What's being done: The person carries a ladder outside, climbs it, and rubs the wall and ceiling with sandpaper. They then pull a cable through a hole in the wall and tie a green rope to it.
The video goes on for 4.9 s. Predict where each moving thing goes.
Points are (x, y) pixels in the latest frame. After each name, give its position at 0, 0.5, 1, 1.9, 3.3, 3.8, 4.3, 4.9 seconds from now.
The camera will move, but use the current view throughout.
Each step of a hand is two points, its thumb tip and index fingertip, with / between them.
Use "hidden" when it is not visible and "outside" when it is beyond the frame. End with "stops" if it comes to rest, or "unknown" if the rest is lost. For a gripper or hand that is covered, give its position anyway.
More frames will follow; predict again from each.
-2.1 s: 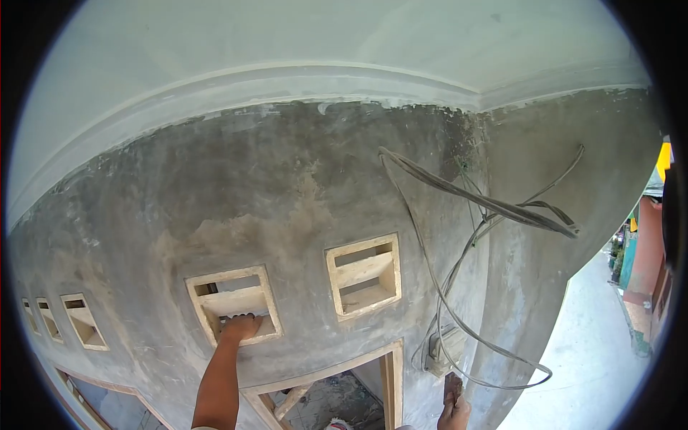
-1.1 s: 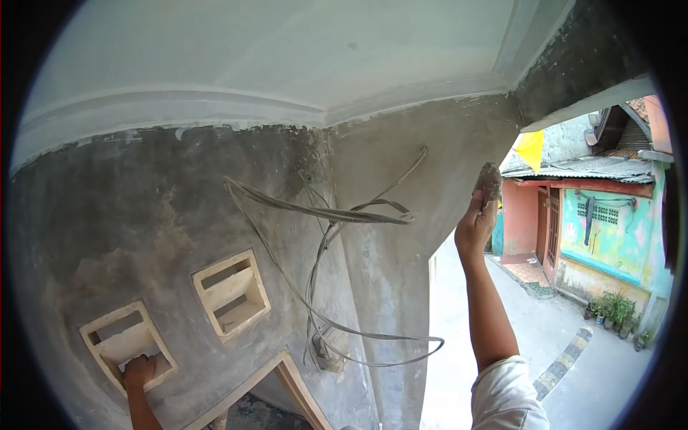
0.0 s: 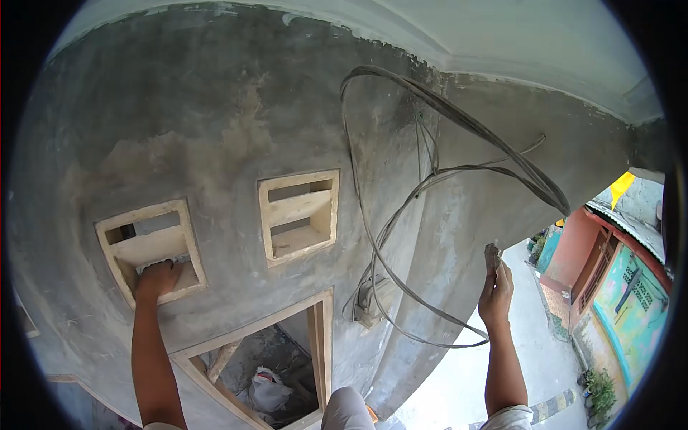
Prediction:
folded sandpaper sheet: (491, 258) hidden hidden outside hidden outside hidden outside

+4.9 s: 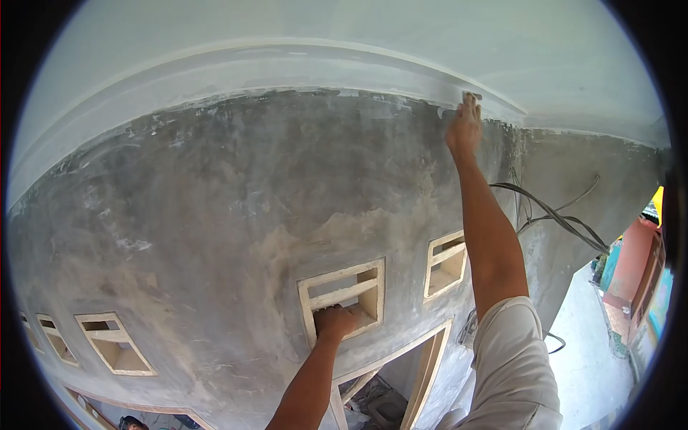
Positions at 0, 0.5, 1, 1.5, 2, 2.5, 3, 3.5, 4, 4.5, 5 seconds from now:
folded sandpaper sheet: (471, 99) (472, 111) (465, 100) (430, 90) (451, 97) (475, 110) (319, 79) (354, 77) (366, 75) (426, 82) (185, 87)
right hand: (456, 102)/(464, 91) (457, 105)/(460, 95) (448, 99)/(452, 87) (411, 103)/(415, 83) (446, 106)/(447, 89) (466, 113)/(471, 99) (312, 98)/(314, 73) (351, 97)/(348, 73) (349, 79)/(354, 61) (415, 83)/(419, 72) (172, 115)/(167, 93)

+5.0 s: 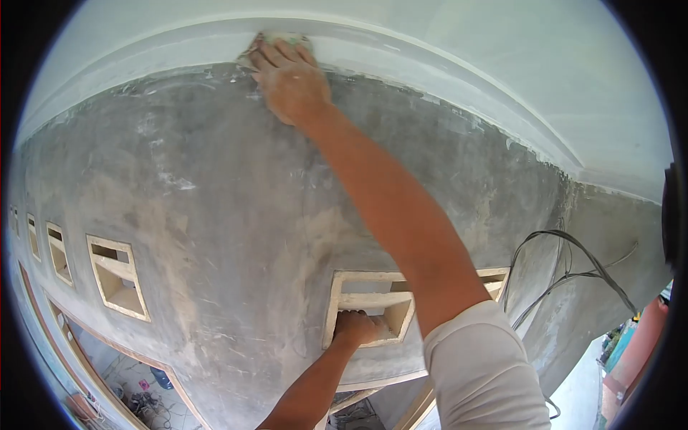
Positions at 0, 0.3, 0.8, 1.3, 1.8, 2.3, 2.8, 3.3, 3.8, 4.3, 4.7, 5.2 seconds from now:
folded sandpaper sheet: (275, 49) (495, 103) (266, 47) (480, 99) (210, 43) (496, 111) (131, 73) (403, 72) (478, 100) (519, 125) (549, 163) (489, 317)
right hand: (256, 71)/(256, 50) (490, 108)/(492, 94) (244, 69)/(241, 48) (477, 106)/(478, 94) (209, 69)/(195, 51) (488, 117)/(490, 99) (145, 77)/(130, 69) (395, 89)/(393, 67) (469, 113)/(474, 94) (508, 126)/(513, 114) (548, 168)/(552, 163) (490, 331)/(492, 313)

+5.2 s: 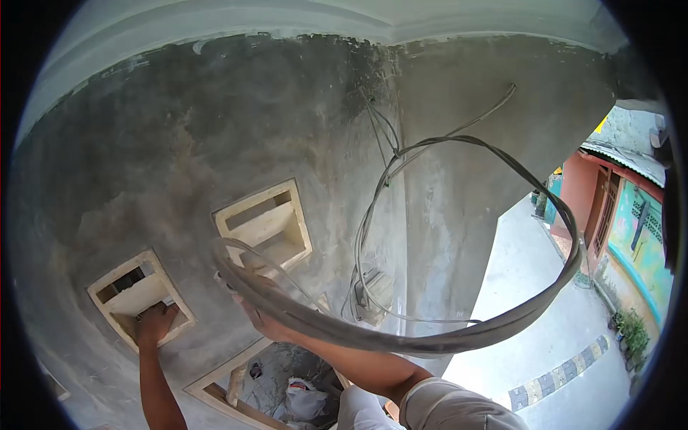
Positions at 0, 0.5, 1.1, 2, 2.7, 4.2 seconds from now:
folded sandpaper sheet: (226, 279) (368, 341) (540, 317) hidden hidden (398, 308)
right hand: (240, 296)/(229, 272) (382, 332)/(370, 333) (552, 313)/(550, 307) unknown

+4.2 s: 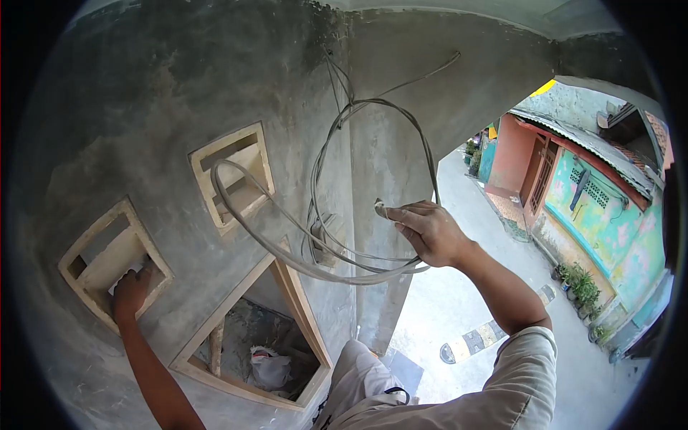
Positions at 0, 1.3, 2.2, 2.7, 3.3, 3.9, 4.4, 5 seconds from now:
folded sandpaper sheet: (384, 210) (418, 212) (397, 299) (266, 203) (232, 200) (238, 197) stops
long grey electrical cable: (349, 279) (349, 279) (349, 279) (349, 279) (349, 279) (349, 279) (349, 279) (378, 182)
right hand: (401, 225)/(384, 206) (426, 215)/(419, 203) (400, 316)/(393, 305) (269, 214)/(255, 204) (250, 197)/(234, 188) (331, 126)/(333, 120) (322, 49)/(330, 48) (329, 36)/(335, 43)

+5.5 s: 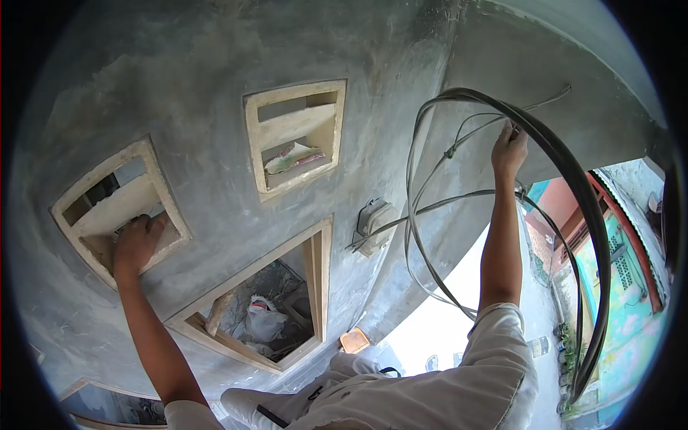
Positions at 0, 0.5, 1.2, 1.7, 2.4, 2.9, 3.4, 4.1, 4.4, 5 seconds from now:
long grey electrical cable: (543, 134) (490, 285) (463, 298) (414, 256) (414, 256) (414, 256) (414, 256) (416, 232) (415, 226) (410, 223)
thin green rope: (473, 129) (505, 212) (490, 250) (481, 247) (481, 247) (481, 247) (481, 247) (460, 190) (457, 188) (453, 189)
left hand: (159, 216)/(150, 225) (155, 218)/(152, 215) (110, 253)/(109, 239) (119, 250)/(107, 240) (99, 276)/(88, 266) (98, 278)/(86, 269) (106, 263)/(94, 253) (342, 251)/(346, 245) (446, 188)/(449, 175) (459, 176)/(459, 174)
right hand: (506, 121)/(508, 123) (530, 239)/(529, 242) (507, 286)/(504, 282) (512, 306)/(502, 307) (511, 290)/(514, 295) (502, 238)/(509, 236) (499, 250)/(505, 245) (473, 186)/(469, 182) stops

